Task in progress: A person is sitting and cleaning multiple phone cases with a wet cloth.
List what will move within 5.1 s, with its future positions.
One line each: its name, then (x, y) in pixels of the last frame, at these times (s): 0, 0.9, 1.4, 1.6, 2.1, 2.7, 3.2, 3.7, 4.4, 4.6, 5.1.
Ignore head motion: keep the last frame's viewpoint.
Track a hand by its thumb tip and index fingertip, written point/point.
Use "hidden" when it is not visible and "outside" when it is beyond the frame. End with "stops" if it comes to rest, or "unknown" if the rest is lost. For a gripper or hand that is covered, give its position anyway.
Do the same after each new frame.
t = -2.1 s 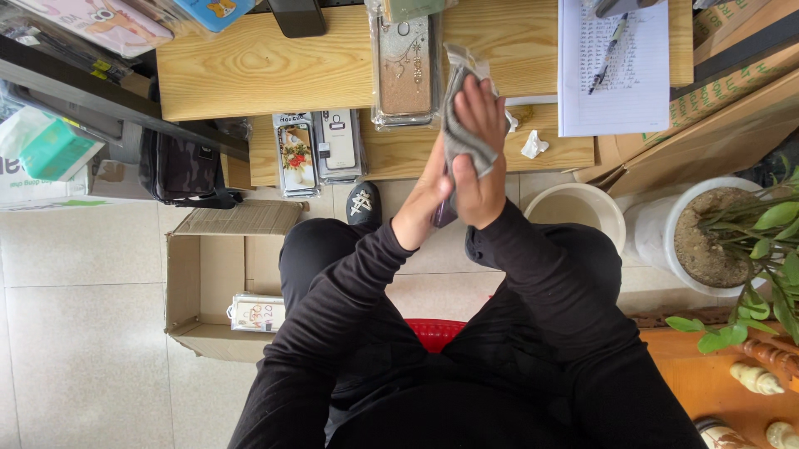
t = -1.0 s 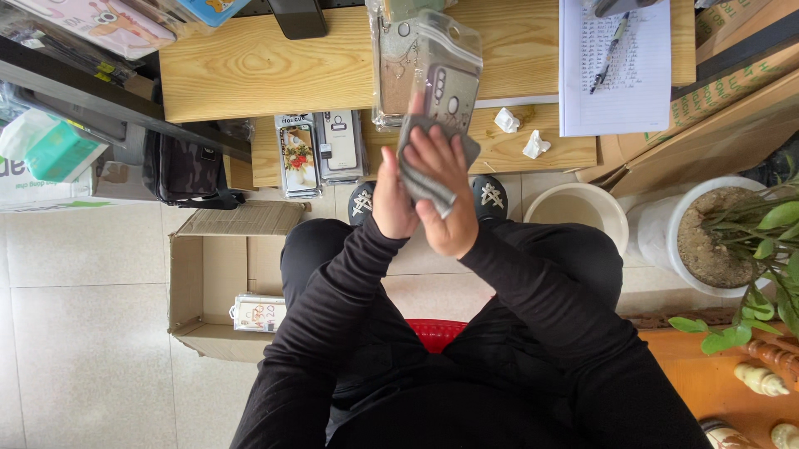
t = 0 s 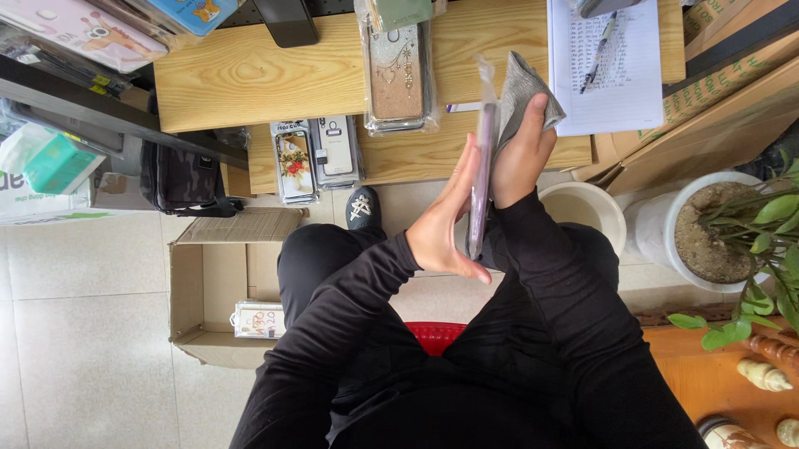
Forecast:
purple phone case in clear plastic bag: (482, 172) (467, 124) (467, 144) (450, 158) (436, 134) (400, 154) (429, 172) (428, 180) (420, 166) (419, 183) (423, 177)
gray cleaning cloth: (521, 100) (436, 160) (448, 155) (465, 137) (524, 90) (411, 183) (440, 152) (455, 132) (419, 169) (435, 149) (461, 133)
left hand: (491, 291)/(477, 152) (437, 207)/(439, 187) (428, 212)/(440, 186) (428, 209)/(433, 138) (405, 198)/(404, 116) (345, 145)/(401, 97) (438, 195)/(446, 173) (437, 191)/(440, 136) (408, 190)/(421, 143) (429, 188)/(426, 153) (427, 191)/(417, 120)
right hand: (539, 112)/(528, 100) (420, 223)/(394, 168) (429, 204)/(408, 156) (439, 180)/(430, 131) (552, 90)/(531, 103) (400, 244)/(371, 197) (433, 217)/(406, 154) (440, 167)/(432, 119) (418, 217)/(396, 166) (418, 198)/(404, 151) (460, 158)/(449, 132)

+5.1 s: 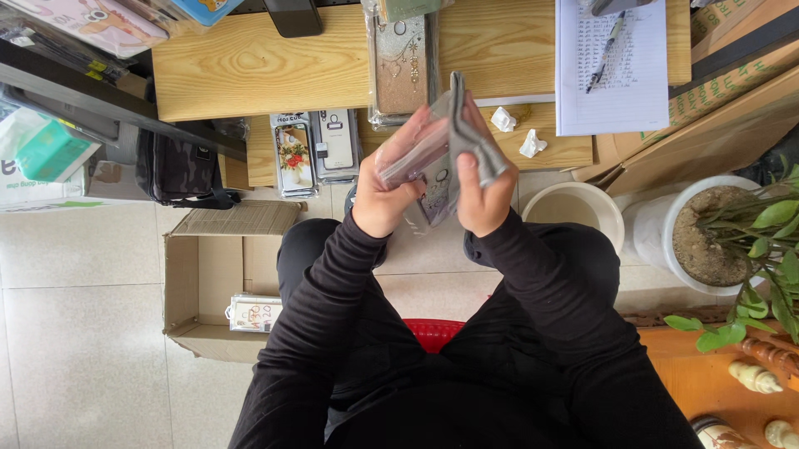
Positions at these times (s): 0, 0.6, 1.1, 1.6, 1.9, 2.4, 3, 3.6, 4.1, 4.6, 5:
purple phone case in clear plastic bag: (431, 175) (430, 143) (453, 149) (443, 183) (426, 204) (418, 210) (427, 200) (416, 165) (423, 144) (445, 174) (429, 164)
gray cleaning cloth: (472, 131) (421, 184) (451, 157) (480, 134) (448, 150) (437, 155) (443, 141) (482, 136) (426, 157) (471, 126) (474, 127)
left hand: (434, 189)/(427, 116) (444, 176)/(421, 105) (450, 187)/(437, 127) (441, 192)/(449, 125) (428, 181)/(431, 123) (398, 184)/(431, 146) (357, 171)/(424, 123) (370, 140)/(396, 95) (394, 166)/(409, 108) (420, 181)/(453, 135) (373, 149)/(413, 101)
right hand: (470, 157)/(460, 130) (428, 225)/(405, 181) (446, 189)/(442, 144) (489, 133)/(489, 107) (444, 187)/(424, 145) (419, 210)/(393, 169) (443, 188)/(417, 149) (495, 144)/(493, 122) (422, 198)/(407, 145) (477, 130)/(462, 94) (487, 135)/(467, 95)

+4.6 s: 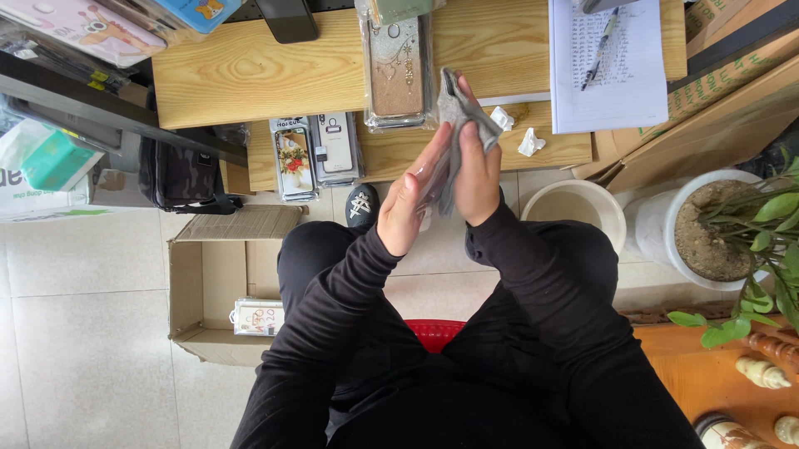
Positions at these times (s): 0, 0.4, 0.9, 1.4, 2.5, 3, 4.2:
purple phone case in clear plastic bag: (437, 172) (421, 163) (405, 157) (366, 158) (376, 111) (442, 120) (386, 111)
gray cleaning cloth: (462, 125) (465, 125) (442, 149) (428, 179) (391, 196) (439, 153) (419, 154)
left hand: (411, 179)/(444, 134) (364, 150)/(404, 101) (334, 142)/(380, 95) (261, 110)/(299, 72) (329, 148)/(371, 119) (409, 163)/(439, 141) (371, 146)/(366, 99)
right hand: (468, 128)/(452, 94) (477, 133)/(457, 94) (435, 141)/(424, 130) (413, 164)/(419, 180) (372, 255)/(348, 207) (415, 195)/(407, 137) (410, 183)/(417, 132)

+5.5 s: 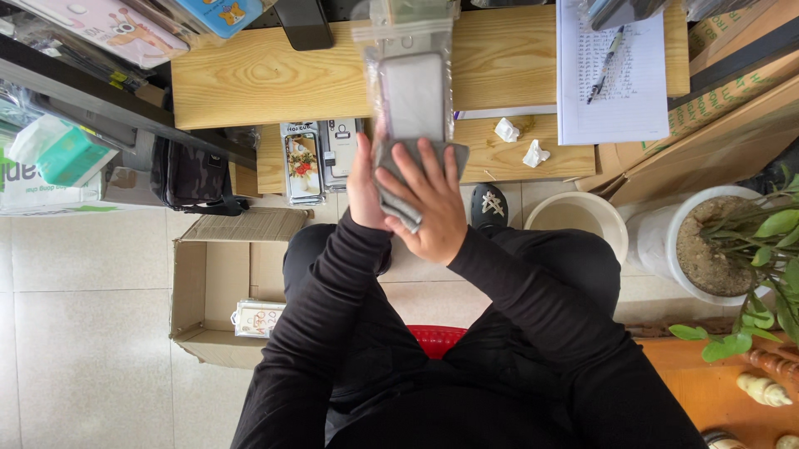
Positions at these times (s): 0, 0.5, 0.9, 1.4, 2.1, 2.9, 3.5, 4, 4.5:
purple phone case in clear plastic bag: (413, 112) (461, 134) (476, 176) (434, 123) (460, 131) (432, 177) (425, 172) (429, 206) (429, 194)
gray cleaning cloth: (418, 181) (465, 130) (506, 117) (509, 115) (468, 133) (446, 157) (486, 126) (441, 154) (453, 141)
left hand: (352, 129)/(403, 121) (434, 176)/(459, 148) (476, 226)/(483, 168) (414, 171)/(411, 108) (439, 168)/(447, 127) (438, 188)/(443, 177) (432, 160)/(438, 125) (435, 182)/(423, 115) (428, 185)/(412, 117)
right hand: (387, 224)/(377, 173) (443, 170)/(441, 118) (503, 139)/(497, 92) (507, 156)/(505, 100) (450, 168)/(447, 118) (426, 198)/(409, 153) (496, 137)/(488, 119) (432, 192)/(409, 158) (442, 173)/(428, 136)

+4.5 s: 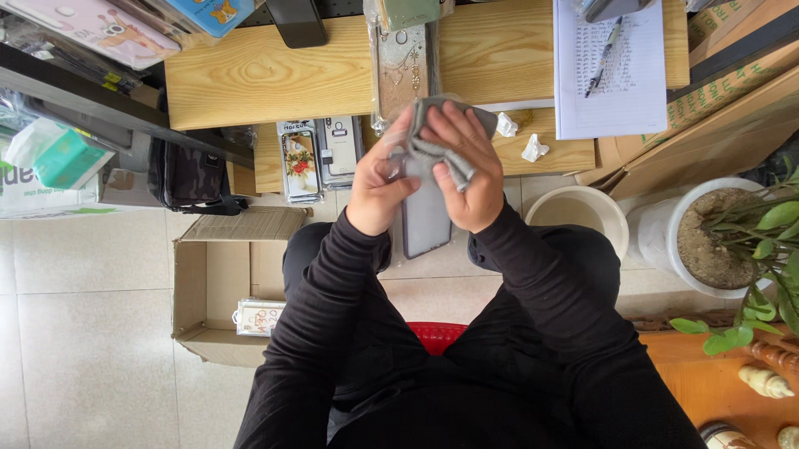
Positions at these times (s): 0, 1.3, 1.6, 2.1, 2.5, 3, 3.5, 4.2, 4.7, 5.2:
purple phone case in clear plastic bag: (423, 193) (421, 190) (424, 184) (426, 168) (428, 181) (420, 185) (417, 176) (417, 182) (436, 169) (426, 184)
gray cleaning cloth: (446, 140) (441, 133) (460, 123) (409, 162) (443, 130) (437, 145) (438, 146) (427, 151) (432, 152) (437, 128)
left hand: (423, 184)/(405, 116) (434, 178)/(411, 114) (413, 159)/(414, 113) (369, 146)/(394, 108) (405, 165)/(425, 124) (380, 136)/(415, 113) (363, 133)/(399, 103) (353, 162)/(426, 133) (364, 161)/(424, 129) (420, 169)/(425, 124)
right hand: (435, 173)/(420, 135) (441, 161)/(434, 123) (462, 146)/(455, 113) (398, 200)/(388, 160) (443, 142)/(443, 106) (424, 182)/(413, 142) (436, 173)/(425, 133) (399, 191)/(388, 147) (402, 188)/(397, 145) (434, 149)/(436, 109)

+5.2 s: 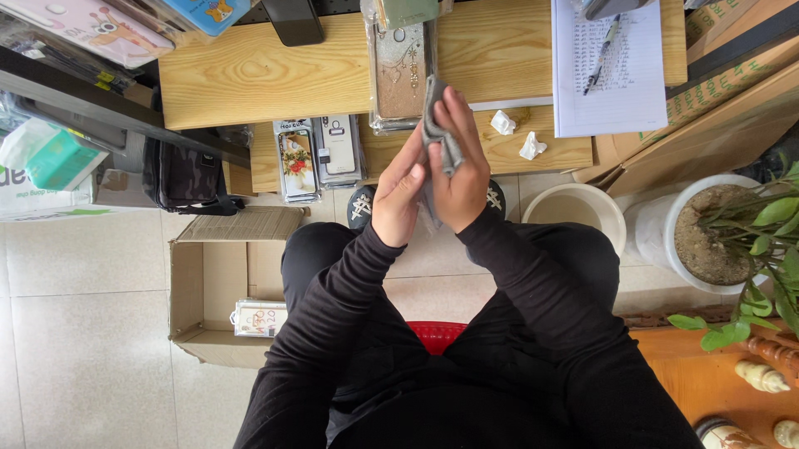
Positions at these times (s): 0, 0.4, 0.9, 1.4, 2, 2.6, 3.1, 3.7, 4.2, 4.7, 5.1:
purple phone case in clear plastic bag: (427, 185) (426, 164) (416, 158) (436, 175) (427, 153) (432, 175) (407, 162) (401, 138) (401, 129) (365, 121) (327, 102)
gray cleaning cloth: (438, 128) (467, 121) (428, 145) (459, 131) (402, 179) (456, 133) (469, 127) (402, 157) (408, 157) (412, 175) (444, 178)
left hand: (421, 170)/(425, 124) (378, 145)/(406, 105) (397, 164)/(408, 121) (406, 164)/(444, 127) (355, 152)/(378, 104) (398, 169)/(430, 130) (331, 135)/(368, 94) (317, 130)/(386, 100) (360, 127)/(392, 94) (282, 110)/(301, 68) (234, 124)/(241, 73)
right hand: (435, 149)/(437, 109) (469, 149)/(451, 138) (417, 175)/(414, 127) (474, 125)/(460, 103) (389, 205)/(385, 163) (460, 145)/(450, 119) (468, 151)/(459, 129) (391, 201)/(373, 163) (392, 198)/(373, 167) (400, 218)/(381, 197) (462, 155)/(470, 191)

